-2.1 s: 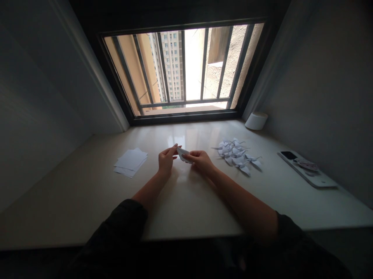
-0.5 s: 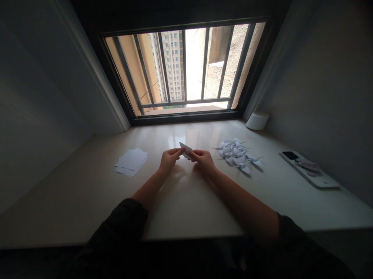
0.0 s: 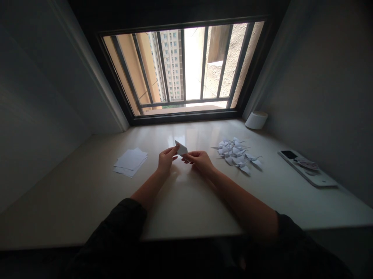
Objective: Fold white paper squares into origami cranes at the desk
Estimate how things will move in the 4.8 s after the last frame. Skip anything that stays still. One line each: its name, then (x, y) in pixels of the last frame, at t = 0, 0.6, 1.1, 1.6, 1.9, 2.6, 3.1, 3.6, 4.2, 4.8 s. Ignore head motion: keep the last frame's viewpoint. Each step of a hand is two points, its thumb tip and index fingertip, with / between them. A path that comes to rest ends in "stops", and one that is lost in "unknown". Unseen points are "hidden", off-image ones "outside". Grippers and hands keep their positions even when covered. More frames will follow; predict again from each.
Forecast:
left hand: (179, 145)/(180, 148) (182, 149)/(184, 150) (181, 147)/(182, 149) (178, 145)/(180, 146) (185, 150)/(186, 149) (182, 147)/(183, 149) (177, 144)/(180, 146) (179, 145)/(183, 148) (185, 150)/(180, 142) (184, 150)/(183, 144)
right hand: (184, 155)/(183, 158) (185, 154)/(184, 157) (183, 156)/(183, 159) (183, 157)/(182, 161) (184, 155)/(183, 159) (182, 158)/(181, 161) (180, 160)/(180, 163) (181, 161)/(181, 163) (187, 150)/(187, 146) (188, 150)/(188, 142)

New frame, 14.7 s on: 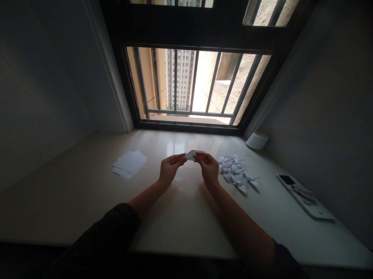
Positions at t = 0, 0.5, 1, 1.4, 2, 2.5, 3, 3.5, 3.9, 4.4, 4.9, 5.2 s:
partly folded white origami paper: (192, 155) (193, 155) (193, 155) (191, 156) (191, 156) (192, 157) (195, 156) (188, 161) (187, 157) (184, 156) stops
left hand: (187, 160)/(185, 154) (188, 161)/(186, 154) (190, 164)/(187, 151) (189, 162)/(187, 155) (188, 161)/(186, 155) (188, 162)/(187, 156) (191, 165)/(188, 155) (189, 162)/(189, 162) (186, 159)/(185, 155) (186, 160)/(187, 154) (186, 161)/(186, 159) (183, 158)/(183, 157)
right hand: (196, 156)/(197, 154) (197, 156)/(198, 153) (198, 155)/(199, 153) (195, 157)/(196, 154) (192, 159)/(196, 154) (196, 156)/(201, 156) (200, 156)/(204, 153) (193, 160)/(190, 157) (187, 163)/(188, 156) (190, 161)/(188, 158) (190, 161)/(190, 159) (191, 160)/(192, 157)

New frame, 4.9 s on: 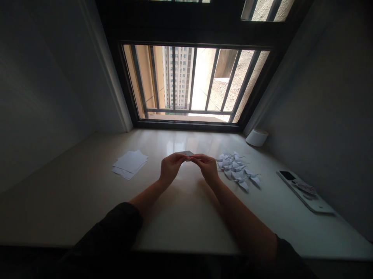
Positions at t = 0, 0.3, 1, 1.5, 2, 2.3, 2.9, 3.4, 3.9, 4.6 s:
left hand: (187, 159)/(187, 158) (184, 156)/(184, 155) (185, 156)/(185, 153) (185, 156)/(185, 154) (186, 156)/(182, 154) (186, 156)/(181, 155) (185, 155)/(175, 159) (186, 158)/(172, 145) (187, 158)/(180, 147) (185, 157)/(182, 148)

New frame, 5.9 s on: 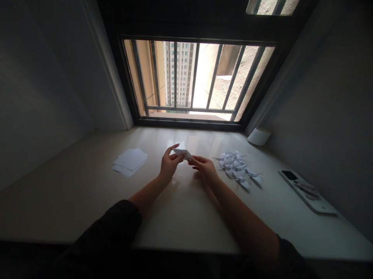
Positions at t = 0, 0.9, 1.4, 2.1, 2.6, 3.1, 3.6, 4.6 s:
left hand: (186, 154)/(179, 145) (186, 155)/(175, 140) (186, 156)/(187, 152) (187, 157)/(187, 153) (186, 155)/(185, 151) (186, 154)/(185, 151) (186, 154)/(185, 151) (185, 152)/(173, 151)

